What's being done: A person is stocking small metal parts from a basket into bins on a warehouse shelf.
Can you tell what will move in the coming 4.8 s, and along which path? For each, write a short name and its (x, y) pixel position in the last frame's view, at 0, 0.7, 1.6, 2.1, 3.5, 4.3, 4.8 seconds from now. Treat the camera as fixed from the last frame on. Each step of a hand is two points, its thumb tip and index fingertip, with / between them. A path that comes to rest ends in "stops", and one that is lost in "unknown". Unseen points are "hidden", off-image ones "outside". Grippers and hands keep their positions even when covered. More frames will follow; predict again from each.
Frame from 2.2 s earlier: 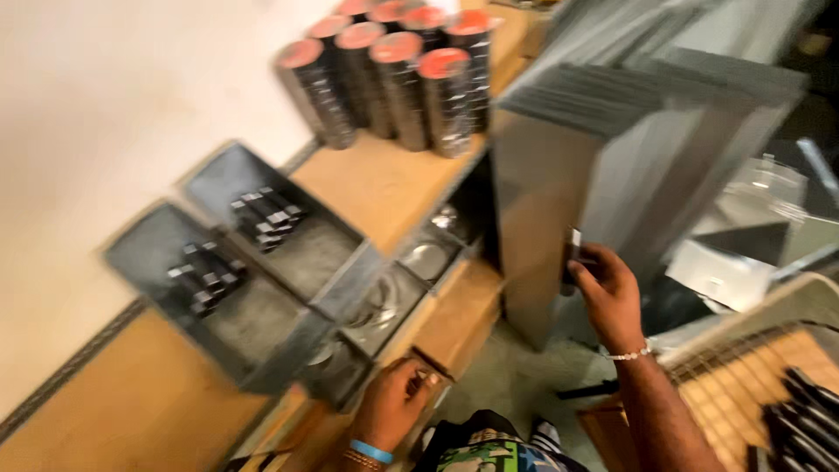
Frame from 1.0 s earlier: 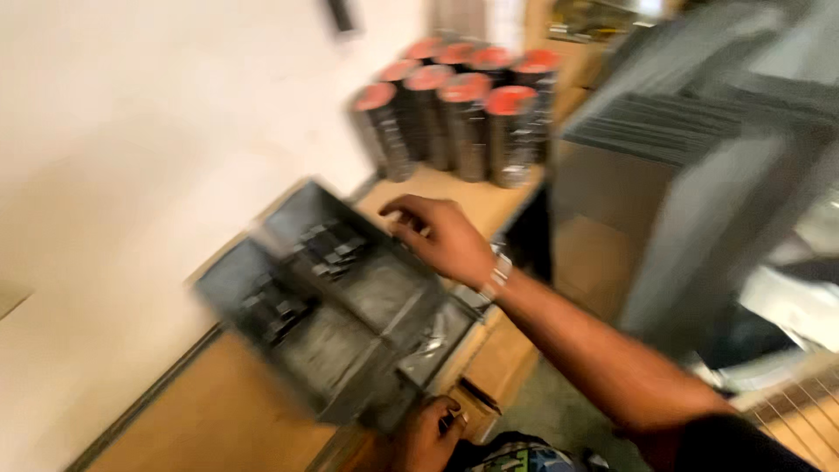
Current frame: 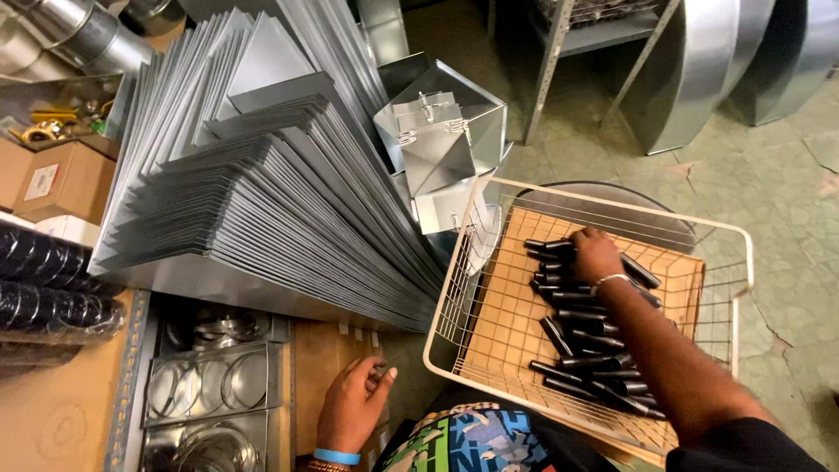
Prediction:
black threaded pipe nipple: (561, 244) (583, 231) outside hidden hidden hidden hidden
black threaded pipe nipple: hidden hidden hidden hidden hidden (562, 249) (363, 326)
left hand: (393, 373)/(387, 368) (377, 383)/(370, 386) outside outside (373, 418)/(370, 417) (370, 418)/(365, 424) outside
right hand: (578, 252)/(570, 237) (579, 242)/(582, 227) outside outside (554, 287)/(561, 270) (568, 272)/(562, 247) (371, 326)/(362, 321)

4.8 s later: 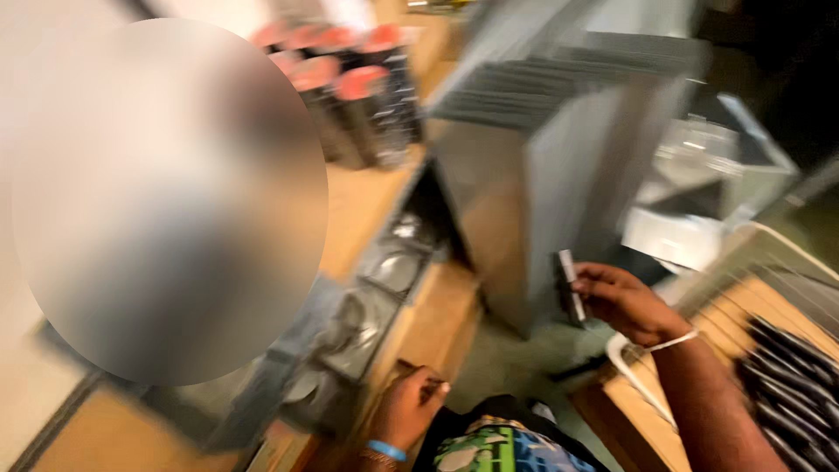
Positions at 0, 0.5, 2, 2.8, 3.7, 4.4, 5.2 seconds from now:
black threaded pipe nipple: (569, 286) (178, 327) hidden hidden hidden hidden hidden
black threaded pipe nipple: hidden hidden hidden (659, 282) (149, 294) hidden hidden
left hand: (445, 388)/(443, 389) (370, 424)/(366, 422) (533, 355)/(525, 353) (501, 351)/(493, 350) (361, 420)/(359, 420) (433, 377)/(433, 373) (586, 345)/(577, 344)
right hand: (579, 290)/(570, 282) (177, 337)/(207, 319) (761, 371)/(764, 351) (656, 283)/(651, 273) (155, 302)/(162, 283) (426, 249)/(421, 232) (729, 367)/(735, 340)

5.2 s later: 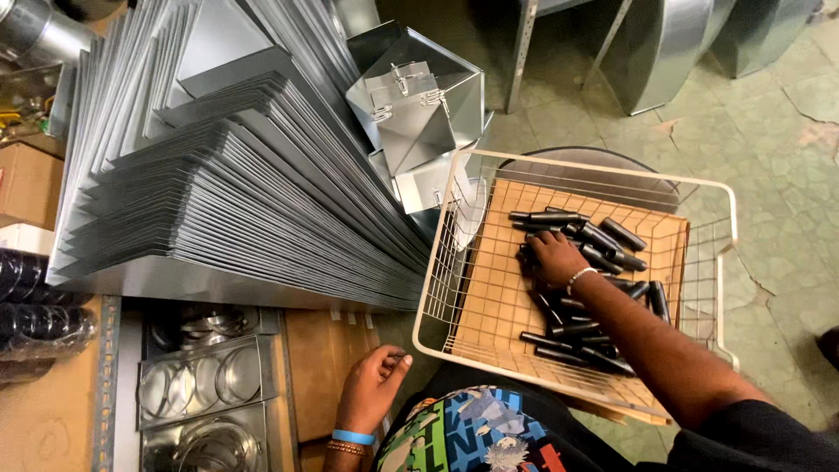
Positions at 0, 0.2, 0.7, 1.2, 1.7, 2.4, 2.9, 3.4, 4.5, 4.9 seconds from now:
black threaded pipe nipple: (527, 256) (524, 256) (533, 264) (343, 327) outside hidden hidden hidden hidden hidden
black threaded pipe nipple: hidden hidden hidden hidden hidden hidden hidden (526, 254) outside outside
left hand: (408, 359)/(406, 358) (406, 361)/(404, 359) (375, 399)/(372, 400) (325, 471)/outside outside outside (385, 396)/(383, 397) (408, 358)/(407, 360) outside outside
right hand: (535, 263)/(528, 238) (533, 253)/(530, 247) (541, 264)/(542, 261) (340, 329)/(335, 327) outside outside (517, 279)/(513, 263) (529, 254)/(523, 249) outside outside

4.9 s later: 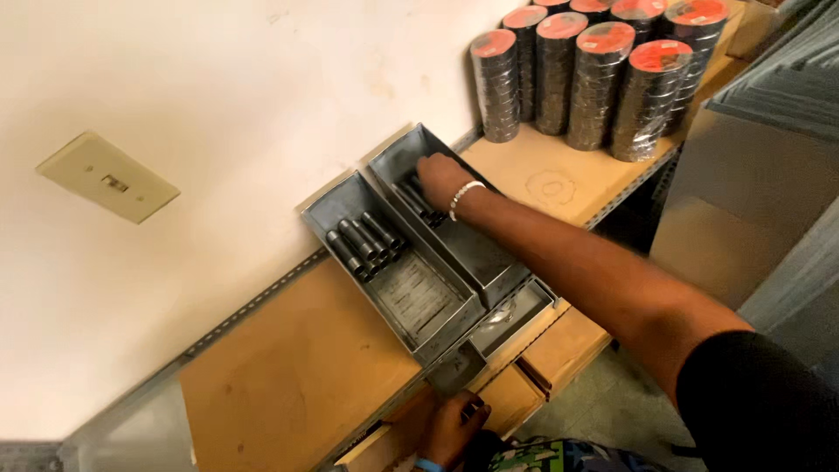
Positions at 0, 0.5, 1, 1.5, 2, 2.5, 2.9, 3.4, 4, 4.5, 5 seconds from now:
black threaded pipe nipple: hidden hidden outside outside outside (565, 251) (412, 179) hidden hidden hidden hidden
left hand: (490, 405)/(484, 412) (547, 400)/(542, 401) (692, 414)/(679, 413) (745, 419)/(726, 413) (667, 407)/(656, 404) (530, 396)/(525, 394) (481, 412)/(475, 417) (519, 404)/(515, 407) (700, 423)/(685, 418) (756, 437)/(737, 430) (709, 421)/(694, 416)
right hand: (437, 178)/(432, 182) (664, 253)/(646, 235) outside outside outside (558, 255)/(562, 239) (418, 186)/(425, 175) (536, 222)/(531, 199) outside outside outside

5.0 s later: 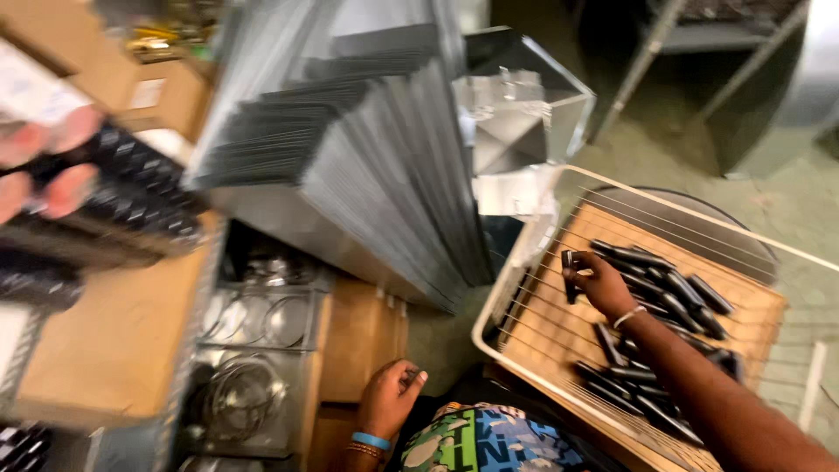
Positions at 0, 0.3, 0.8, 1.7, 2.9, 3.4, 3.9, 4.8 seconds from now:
black threaded pipe nipple: (569, 277) (413, 280) (30, 445) hidden hidden hidden hidden hidden
black threaded pipe nipple: hidden hidden hidden hidden (609, 295) (383, 309) outside hidden
left hand: (424, 376)/(418, 378) (372, 403)/(367, 407) outside (339, 447)/(338, 450) (433, 352)/(426, 355) (367, 412)/(363, 415) outside (345, 441)/(344, 441)
right hand: (564, 274)/(566, 267) (415, 279)/(408, 267) (7, 468)/(30, 437) (266, 328)/(257, 310) (606, 303)/(605, 282) (377, 316)/(370, 292) outside (213, 342)/(204, 316)

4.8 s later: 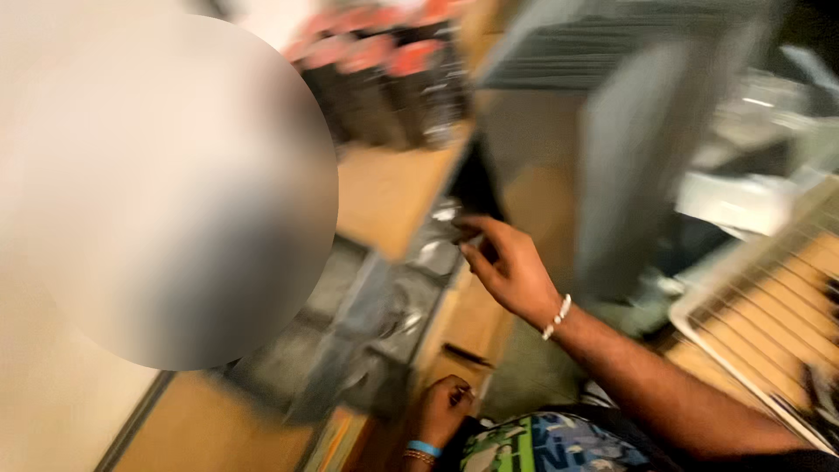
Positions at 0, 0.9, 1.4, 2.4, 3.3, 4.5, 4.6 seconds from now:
black threaded pipe nipple: hidden hidden (667, 264) (244, 243) hidden hidden hidden
black threaded pipe nipple: hidden hidden hidden hidden hidden (635, 260) (570, 252)
left hand: (473, 392)/(471, 392) (620, 332)/(610, 335) (538, 335)/(534, 338) (417, 426)/(419, 429) (596, 361)/(586, 360) (534, 370)/(527, 372) (508, 376)/(504, 377)
right hand: (464, 249)/(458, 226) (773, 396)/(766, 396) (662, 264)/(659, 255) (246, 230)/(255, 225) (756, 380)/(754, 366) (633, 265)/(627, 246) (567, 258)/(556, 239)

